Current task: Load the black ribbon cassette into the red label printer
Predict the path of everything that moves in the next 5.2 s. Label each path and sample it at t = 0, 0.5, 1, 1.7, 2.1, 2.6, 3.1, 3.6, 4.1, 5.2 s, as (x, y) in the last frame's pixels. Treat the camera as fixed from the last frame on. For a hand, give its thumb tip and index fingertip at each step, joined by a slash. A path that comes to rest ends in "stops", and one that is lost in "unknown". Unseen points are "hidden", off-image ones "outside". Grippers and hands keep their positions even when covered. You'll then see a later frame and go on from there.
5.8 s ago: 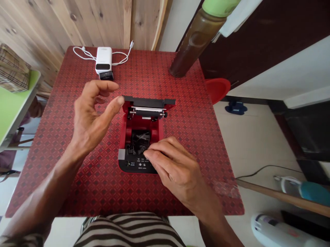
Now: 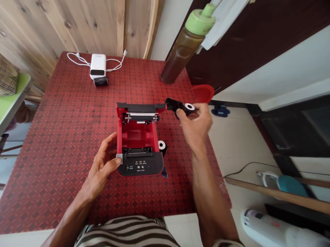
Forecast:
black ribbon roll with white core: (186, 110) (158, 122) stops
black ribbon roll with white core: (162, 147) (162, 147) (162, 147) (175, 142) (143, 142) (140, 141) (134, 134) (151, 140) (140, 139) (133, 139)
left hand: (119, 155)/(119, 134) (119, 155)/(118, 134) (119, 155)/(119, 134) (121, 156)/(119, 134) (122, 157)/(120, 135) (122, 156)/(120, 134) (122, 156)/(120, 134) (122, 155)/(120, 134) (129, 155)/(128, 153) (130, 145)/(131, 148)
right hand: (178, 110)/(186, 108) (150, 126)/(153, 121) (165, 150)/(160, 140) (162, 151)/(162, 135) (146, 145)/(140, 141) (144, 143)/(137, 141) (138, 135)/(132, 136) (146, 151)/(147, 139) (137, 144)/(138, 136) (141, 139)/(134, 142)

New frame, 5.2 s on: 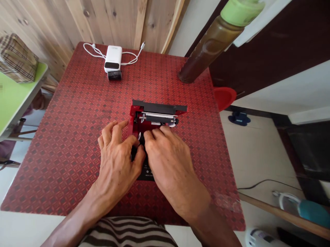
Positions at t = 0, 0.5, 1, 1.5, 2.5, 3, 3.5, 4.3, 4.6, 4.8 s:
red and black label printer: (153, 141) (153, 141) (153, 141) (153, 141) (153, 141) (150, 142) (150, 145) stops
left hand: (139, 145)/(140, 149) (137, 142)/(139, 147) (135, 138)/(138, 143) (133, 138)/(142, 131) (131, 124)/(135, 126) (141, 85)/(141, 109) (139, 139)/(132, 114) (142, 146)/(136, 121) (138, 143)/(133, 122) (132, 154)/(130, 130)
right hand: (152, 140)/(143, 142) (156, 143)/(146, 140) (148, 146)/(144, 148) (152, 158)/(149, 155) (154, 164)/(146, 162) (153, 164)/(147, 164) (165, 168)/(152, 162) (161, 164)/(162, 157) (167, 170)/(169, 155) (179, 174)/(180, 152)

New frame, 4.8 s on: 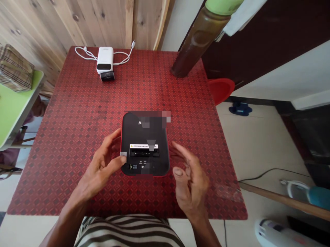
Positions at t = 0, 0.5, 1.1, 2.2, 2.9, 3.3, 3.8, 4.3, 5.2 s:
black ribbon roll with white core: hidden hidden (142, 139) (142, 139) (141, 135) (186, 138) (171, 143) stops
left hand: (127, 151)/(125, 129) (126, 150)/(124, 130) (126, 152)/(124, 130) (112, 139)/(121, 136) (114, 140)/(122, 137) (116, 140)/(122, 137) (117, 141)/(122, 137) (118, 141)/(122, 137) (120, 142)/(122, 138)
right hand: (174, 168)/(174, 146) (153, 174)/(159, 150) (152, 173)/(156, 152) (146, 136)/(137, 131) (144, 135)/(142, 135) (176, 142)/(178, 136) (172, 147)/(164, 142) (180, 149)/(168, 134) (176, 122)/(177, 117)

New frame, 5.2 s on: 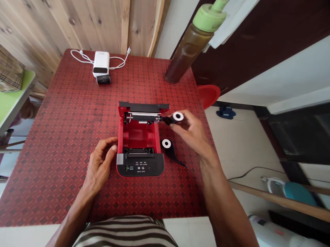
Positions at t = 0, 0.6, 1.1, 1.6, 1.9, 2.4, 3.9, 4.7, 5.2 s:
black ribbon roll with white core: (176, 119) (146, 141) (140, 137) (140, 140) (140, 139) (138, 140) hidden hidden hidden
left hand: (117, 144)/(118, 140) (117, 146)/(120, 140) (117, 146)/(120, 141) (117, 146)/(121, 141) (117, 146)/(120, 141) (115, 143)/(117, 139) (128, 136)/(123, 119) (120, 153)/(119, 134) (123, 155)/(120, 133)
right hand: (169, 125)/(170, 120) (149, 147)/(143, 141) (143, 139)/(134, 139) (139, 136)/(136, 141) (140, 136)/(136, 138) (146, 148)/(142, 151) (156, 159)/(154, 147) (159, 173)/(163, 157) (151, 175)/(160, 156)

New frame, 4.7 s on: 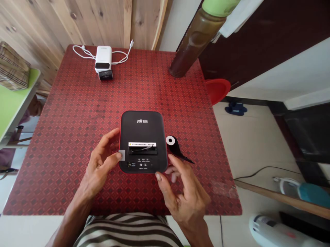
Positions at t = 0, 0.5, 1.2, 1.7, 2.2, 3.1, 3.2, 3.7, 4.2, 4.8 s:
black ribbon roll with white core: hidden hidden (140, 137) (140, 137) (140, 136) (198, 118) (189, 117) (167, 123) (164, 124) (164, 124)
left hand: (122, 150)/(120, 130) (125, 152)/(122, 130) (124, 150)/(122, 130) (111, 141)/(119, 133) (111, 141)/(121, 135) (114, 140)/(120, 135) (114, 140)/(120, 135) (116, 140)/(120, 135) (117, 140)/(120, 135) (119, 140)/(121, 135)
right hand: (161, 171)/(166, 154) (153, 172)/(162, 153) (157, 173)/(164, 154) (144, 134)/(140, 134) (138, 130)/(134, 131) (190, 119)/(198, 118) (182, 116)/(189, 116) (159, 124)/(167, 123) (168, 129)/(165, 125) (166, 143)/(166, 137)

